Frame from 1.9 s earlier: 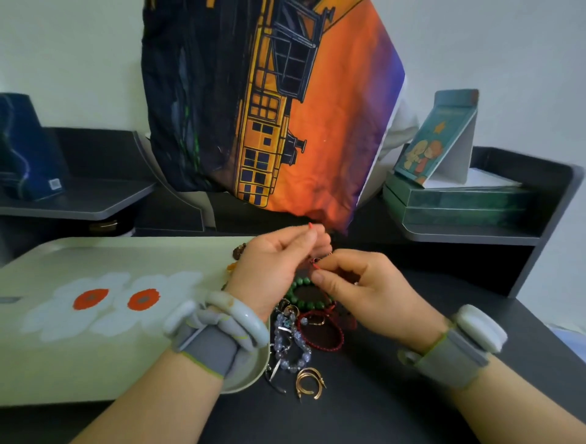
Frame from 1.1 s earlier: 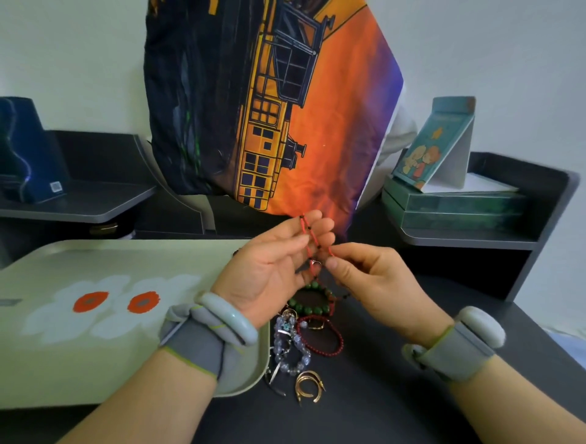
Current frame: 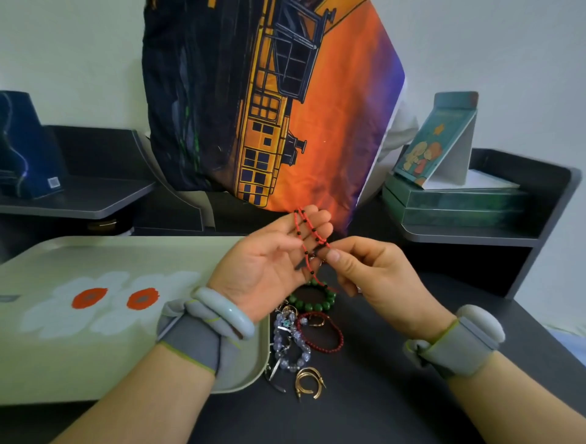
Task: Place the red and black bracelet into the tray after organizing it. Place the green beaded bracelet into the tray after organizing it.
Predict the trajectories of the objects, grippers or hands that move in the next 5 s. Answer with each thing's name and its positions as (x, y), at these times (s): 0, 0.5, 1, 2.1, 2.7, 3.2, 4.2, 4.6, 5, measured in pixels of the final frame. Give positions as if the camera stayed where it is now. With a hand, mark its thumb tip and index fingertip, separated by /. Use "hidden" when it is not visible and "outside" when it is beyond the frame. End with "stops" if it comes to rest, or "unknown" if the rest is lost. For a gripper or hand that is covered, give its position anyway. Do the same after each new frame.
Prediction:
red and black bracelet: (309, 238) (322, 253) (319, 245) (330, 256) (327, 257) (289, 281) (214, 356) (220, 358) (220, 358)
left hand: (303, 243)/(325, 208) (336, 269)/(342, 262) (326, 237)/(330, 237) (321, 248)/(322, 245) (315, 247)/(316, 244) (287, 271)/(286, 268) (231, 333)/(227, 340) (209, 328)/(226, 321) (216, 325)/(229, 320)
right hand: (327, 252)/(318, 257) (333, 251)/(329, 257) (330, 247)/(328, 254) (340, 259)/(342, 259) (333, 259)/(339, 262) (299, 283)/(311, 287) (234, 341)/(243, 346) (250, 330)/(241, 340) (251, 327)/(241, 336)

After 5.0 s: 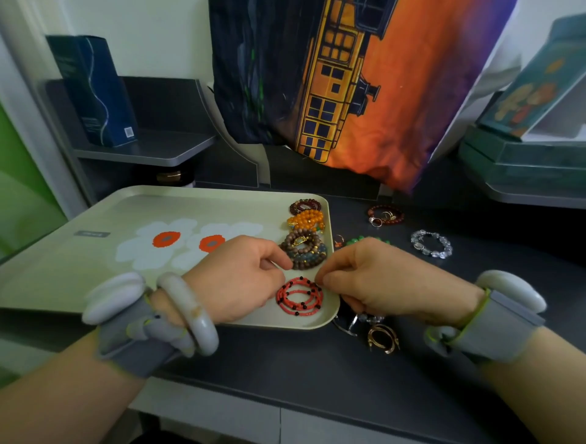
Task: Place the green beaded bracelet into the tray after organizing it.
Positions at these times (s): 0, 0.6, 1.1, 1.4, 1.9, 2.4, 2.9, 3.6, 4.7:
green beaded bracelet: (366, 241) (366, 241) (366, 241) (366, 241) (366, 241) (366, 241) (376, 252) (394, 255) (396, 228)
transparent beaded bracelet: (430, 244) (430, 244) (426, 239) (426, 239) (409, 224) (372, 227) (368, 226) (373, 211) (375, 191)
left hand: (286, 271)/(299, 266) (363, 233)/(365, 227) (394, 242)/(393, 234) (404, 240)/(402, 227) (407, 224)/(409, 206) (379, 179)/(385, 193) (371, 179)/(385, 191) (386, 195)/(389, 197) (401, 202)/(390, 192)
right hand: (320, 275)/(310, 283) (412, 229)/(409, 237) (420, 244)/(421, 245) (423, 244)/(423, 245) (419, 203)/(418, 210) (398, 233)/(402, 232) (387, 244)/(399, 249) (401, 241)/(411, 240) (393, 226)/(385, 211)

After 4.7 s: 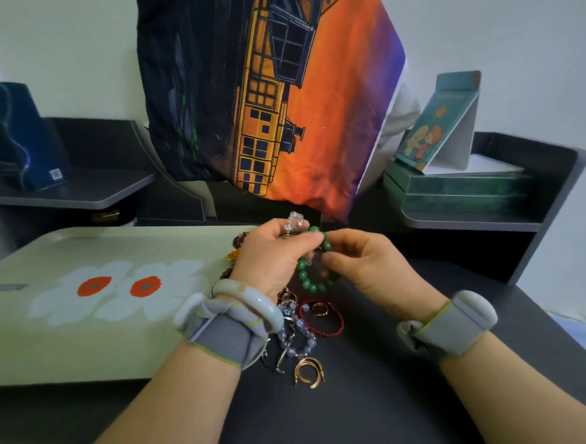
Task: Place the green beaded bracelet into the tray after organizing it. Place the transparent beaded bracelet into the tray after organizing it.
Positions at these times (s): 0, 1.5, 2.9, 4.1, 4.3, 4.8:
green beaded bracelet: (317, 261) (119, 334) (136, 350) stops
transparent beaded bracelet: (295, 227) (135, 288) (142, 292) (176, 300) (177, 303) (173, 304)
left hand: (323, 234)/(315, 225) (157, 301)/(155, 290) (157, 268)/(160, 254) (176, 291)/(179, 274) (162, 291)/(167, 272) (166, 305)/(172, 281)
right hand: (320, 257)/(311, 243) (166, 305)/(179, 307) (153, 286)/(169, 270) (190, 277)/(193, 278) (198, 273)/(196, 275) (189, 297)/(183, 296)

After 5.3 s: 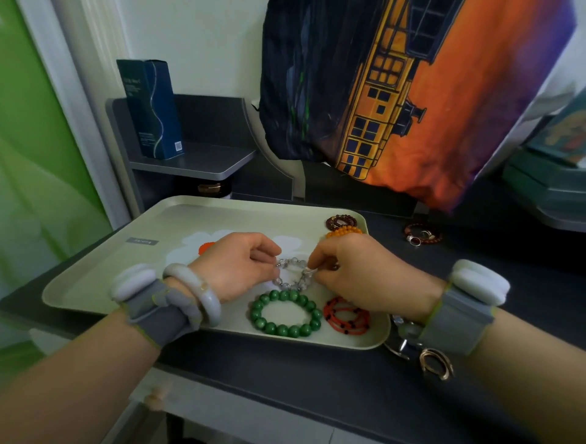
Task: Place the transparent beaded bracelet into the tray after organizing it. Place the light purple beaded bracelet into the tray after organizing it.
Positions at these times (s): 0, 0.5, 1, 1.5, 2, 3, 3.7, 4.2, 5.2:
light purple beaded bracelet: (415, 326) (415, 326) (415, 326) (415, 326) (415, 326) (415, 326) (421, 325) (442, 268) (423, 246)
reddish-brown beaded bracelet: (422, 233) (422, 233) (422, 233) (429, 253) (432, 242) (376, 242) (382, 251) (392, 260) (392, 256)
left hand: (284, 273)/(288, 254) (356, 245)/(358, 232) (434, 229)/(443, 222) (413, 230)/(423, 222) (420, 241)/(424, 220) (383, 191)/(389, 180) (399, 203)/(408, 192) (421, 212)/(428, 203) (419, 209)/(418, 199)
right hand: (313, 269)/(301, 262) (397, 249)/(392, 246) (442, 248)/(430, 220) (436, 254)/(420, 244) (446, 228)/(432, 203) (385, 273)/(372, 259) (410, 300)/(406, 294) (432, 242)/(432, 241) (411, 259)/(418, 252)

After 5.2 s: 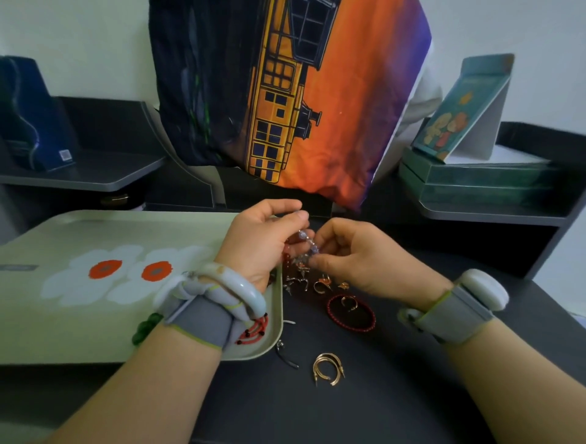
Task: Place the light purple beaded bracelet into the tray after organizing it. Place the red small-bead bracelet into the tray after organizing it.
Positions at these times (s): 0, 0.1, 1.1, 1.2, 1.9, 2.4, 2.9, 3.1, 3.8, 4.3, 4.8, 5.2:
light purple beaded bracelet: (307, 246) (305, 247) (267, 231) (255, 231) (182, 248) (189, 251) (193, 256) (199, 253) stops
reddish-brown beaded bracelet: (287, 258) (286, 256) (233, 244) (221, 244) hidden hidden hidden hidden (203, 210) (211, 225) (213, 229) (213, 229)
left hand: (307, 209)/(307, 200) (304, 206)/(304, 194) (260, 205)/(259, 190) (246, 206)/(245, 188) (184, 232)/(181, 219) (185, 235)/(187, 224) (192, 240)/(190, 229) (179, 229)/(187, 224) (185, 204)/(189, 194) (202, 217)/(204, 213) (196, 245)/(196, 232) (202, 243)/(198, 236)
right hand: (304, 260)/(311, 252) (307, 267)/(310, 262) (278, 225)/(279, 233) (265, 223)/(266, 230) (199, 232)/(206, 238) (207, 244)/(197, 246) (210, 248)/(199, 251) (211, 244)/(200, 246) (211, 206)/(207, 204) (218, 214)/(223, 214) (228, 226)/(221, 223) (222, 241)/(213, 243)

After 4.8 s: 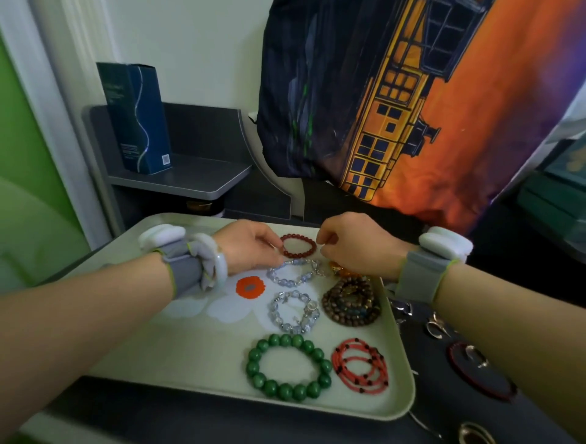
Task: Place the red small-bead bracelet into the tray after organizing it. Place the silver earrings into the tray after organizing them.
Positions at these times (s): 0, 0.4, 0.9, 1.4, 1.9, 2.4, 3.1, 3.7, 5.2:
thin red small-bead bracelet: (482, 371) (482, 371) (482, 371) (482, 371) (485, 369) (473, 347) (454, 301) (387, 309) (202, 360)
left hand: (288, 262)/(287, 249) (293, 260)/(289, 252) (293, 241)/(286, 241) (465, 323)/(464, 326) (467, 336)/(464, 331) (463, 322)/(459, 313) (428, 267)/(422, 257) (354, 279)/(346, 272) (232, 314)/(232, 309)
right hand: (323, 245)/(313, 241) (317, 261)/(305, 262) (347, 250)/(333, 245) (481, 329)/(484, 330) (476, 353)/(476, 346) (478, 326)/(480, 327) (461, 294)/(468, 302) (414, 315)/(420, 324) (295, 295)/(295, 293)

